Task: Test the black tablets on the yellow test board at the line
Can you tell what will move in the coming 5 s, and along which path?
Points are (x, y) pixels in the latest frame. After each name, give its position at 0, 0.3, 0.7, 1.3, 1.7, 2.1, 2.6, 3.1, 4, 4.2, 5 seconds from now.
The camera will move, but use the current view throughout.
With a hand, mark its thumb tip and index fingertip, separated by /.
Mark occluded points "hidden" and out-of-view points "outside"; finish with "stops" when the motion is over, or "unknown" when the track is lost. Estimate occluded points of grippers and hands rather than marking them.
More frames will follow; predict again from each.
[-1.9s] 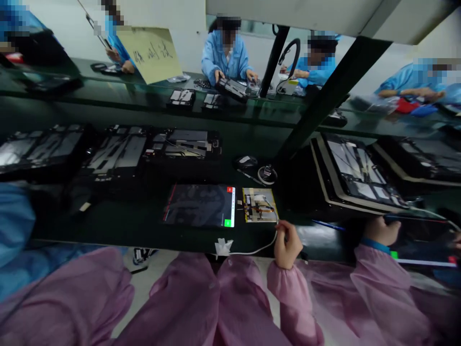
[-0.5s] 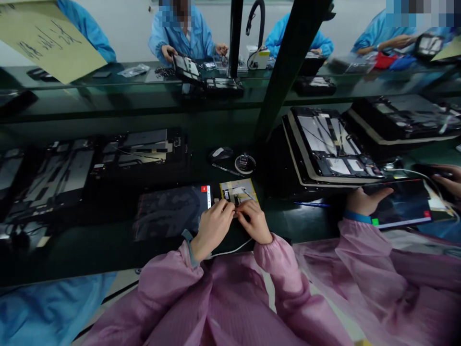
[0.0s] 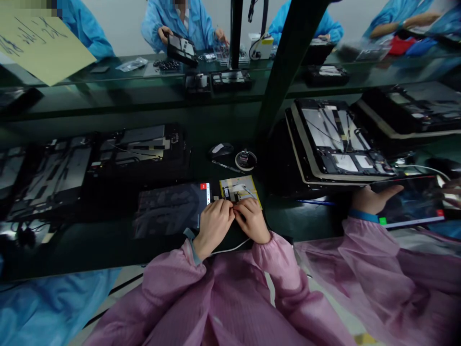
right hand: (235, 210)/(232, 211) (235, 210)/(232, 211) (239, 209)/(232, 208) (238, 207)/(232, 199) (238, 208)/(232, 208) (240, 209)/(232, 210) (241, 209)/(232, 210) (236, 210)/(232, 211) (236, 211)/(233, 212) (235, 210)/(234, 214) (233, 209)/(231, 211)

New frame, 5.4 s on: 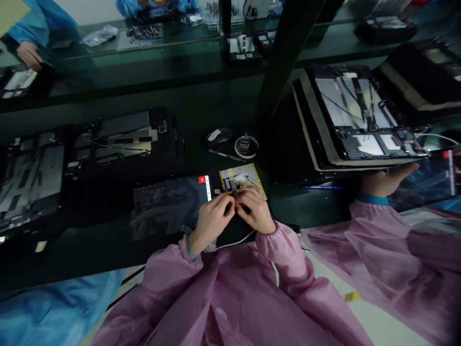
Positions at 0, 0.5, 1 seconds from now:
left hand: (231, 204)/(234, 207) (137, 216)/(123, 205) (124, 205)/(134, 207)
right hand: (237, 203)/(234, 206) (259, 204)/(248, 193) (222, 226)/(210, 217)

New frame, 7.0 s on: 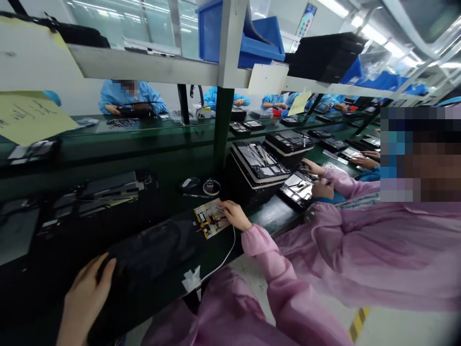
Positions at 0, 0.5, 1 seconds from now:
left hand: (108, 259)/(108, 259) (224, 225)/(222, 226) (215, 229)/(213, 231)
right hand: (225, 211)/(216, 208) (224, 229)/(222, 227) (218, 234)/(218, 229)

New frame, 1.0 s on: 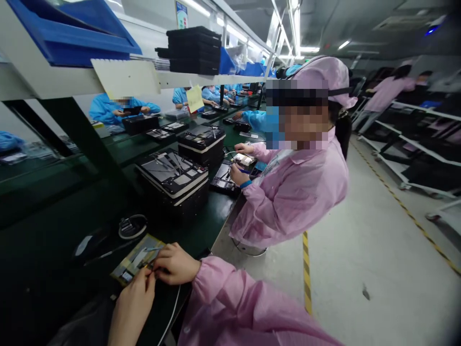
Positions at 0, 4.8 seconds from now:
black tablet: (83, 327) outside
left hand: (149, 274)/(152, 275) outside
right hand: (156, 277)/(155, 270) (126, 281)/(130, 272)

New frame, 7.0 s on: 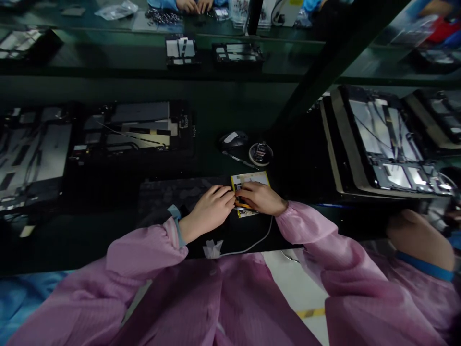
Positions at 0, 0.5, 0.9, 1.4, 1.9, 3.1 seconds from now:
black tablet: (180, 200) (180, 200) (165, 220) (152, 239) (166, 239) (154, 231)
blue pen: (331, 206) (331, 206) (331, 206) (331, 206) hidden (246, 210)
left hand: (232, 204)/(235, 201) (181, 197)/(182, 181) (131, 220)/(121, 205) (130, 233)/(134, 214) (142, 236)/(128, 213) (191, 227)/(200, 219)
right hand: (242, 198)/(236, 197) (238, 190)/(232, 187) (215, 199)/(215, 189) (227, 214)/(214, 207) (341, 222)/(332, 214) (214, 212)/(217, 218)

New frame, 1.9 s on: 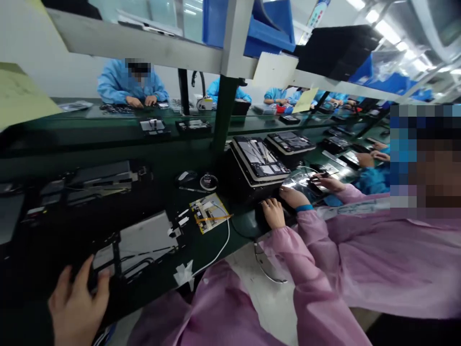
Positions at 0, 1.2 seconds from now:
black tablet: (137, 249) (124, 248)
left hand: (107, 273)/(93, 250) (159, 250)/(166, 242)
right hand: (267, 207)/(262, 204) (177, 228)/(182, 234)

